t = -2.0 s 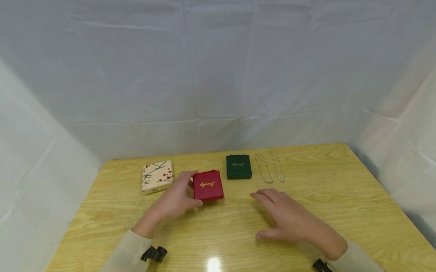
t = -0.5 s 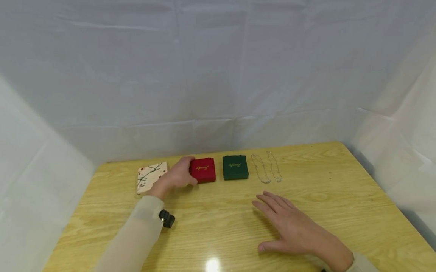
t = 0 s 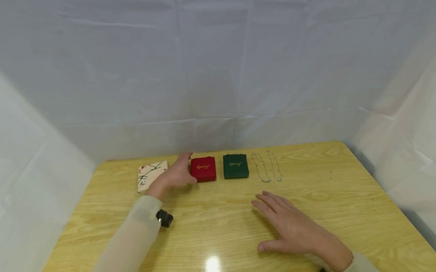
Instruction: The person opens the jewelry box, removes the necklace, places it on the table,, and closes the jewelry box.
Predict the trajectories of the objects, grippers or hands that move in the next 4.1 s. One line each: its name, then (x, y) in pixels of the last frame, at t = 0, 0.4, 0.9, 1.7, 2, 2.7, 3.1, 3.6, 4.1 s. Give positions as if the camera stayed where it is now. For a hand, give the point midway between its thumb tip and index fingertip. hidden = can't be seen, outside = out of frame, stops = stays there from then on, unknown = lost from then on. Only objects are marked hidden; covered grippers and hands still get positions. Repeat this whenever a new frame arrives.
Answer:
cream floral box lid: (152, 175) (152, 175) (152, 175) (155, 176) (155, 176) (156, 177) (155, 177) (161, 177) (172, 181)
left hand: (189, 164) (186, 163) (171, 165) (151, 173) (149, 176) (149, 177) (149, 177) (153, 177) (164, 181)

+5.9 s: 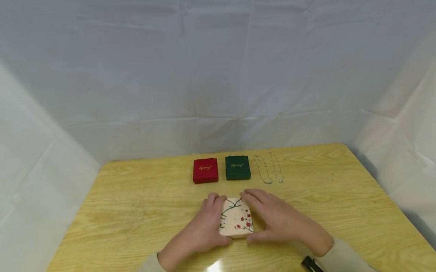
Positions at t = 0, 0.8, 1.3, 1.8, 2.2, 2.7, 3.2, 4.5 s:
left hand: (224, 215) (230, 220) (232, 220) (228, 218) (226, 218) (227, 216) (228, 215) (227, 212)
right hand: (236, 212) (231, 220) (232, 219) (233, 217) (234, 216) stops

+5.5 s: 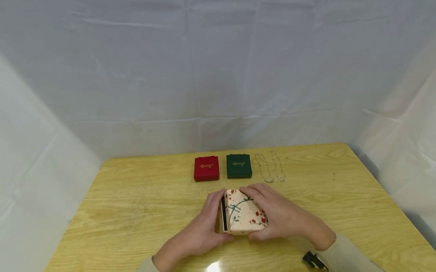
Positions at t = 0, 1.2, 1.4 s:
cream floral box lid: (247, 211) (279, 207) (285, 207)
cream jewelry box base: (224, 215) (234, 214) (234, 214)
black foam insert pad: (224, 213) (234, 212) (234, 212)
right hand: (237, 209) (269, 203) (274, 203)

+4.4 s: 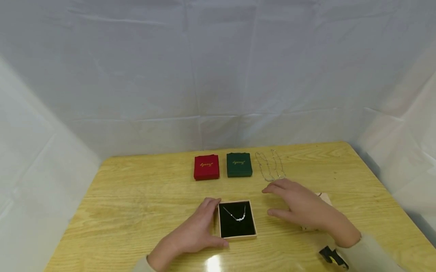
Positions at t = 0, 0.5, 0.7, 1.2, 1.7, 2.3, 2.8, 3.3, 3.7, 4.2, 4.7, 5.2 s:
cream jewelry box base: (237, 221) (237, 220) (237, 221) (238, 221) (237, 220) (237, 219) (237, 219) (237, 220) (237, 220) (237, 221) (237, 223) (237, 229)
black foam insert pad: (237, 219) (237, 219) (237, 219) (237, 219) (237, 218) (236, 218) (237, 218) (236, 218) (237, 218) (237, 218) (236, 215) (236, 209)
silver necklace with curved pendant: (239, 219) (239, 219) (239, 219) (239, 219) (239, 218) (238, 218) (239, 219) (239, 219) (239, 220) (239, 220) (239, 216) (239, 210)
right hand: (258, 199) (241, 204) (240, 205) (241, 208) (243, 207) (243, 207) (244, 207) (239, 200) (237, 203) (238, 203) (238, 197) (238, 192)

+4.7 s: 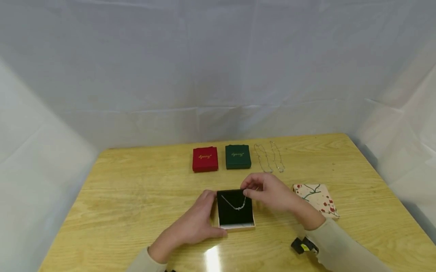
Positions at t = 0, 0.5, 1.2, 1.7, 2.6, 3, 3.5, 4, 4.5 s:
cream jewelry box base: (236, 215) (236, 221) stops
black foam insert pad: (235, 207) (235, 201) stops
silver necklace with curved pendant: (238, 208) (238, 202) (239, 200) (238, 200) (238, 198) (237, 198) (236, 199) (235, 199) (233, 195)
left hand: (219, 210) (219, 209) (217, 196) stops
right hand: (237, 190) (237, 185) (238, 182) (237, 181) (239, 183) (235, 198) (233, 200) (233, 198) (231, 191)

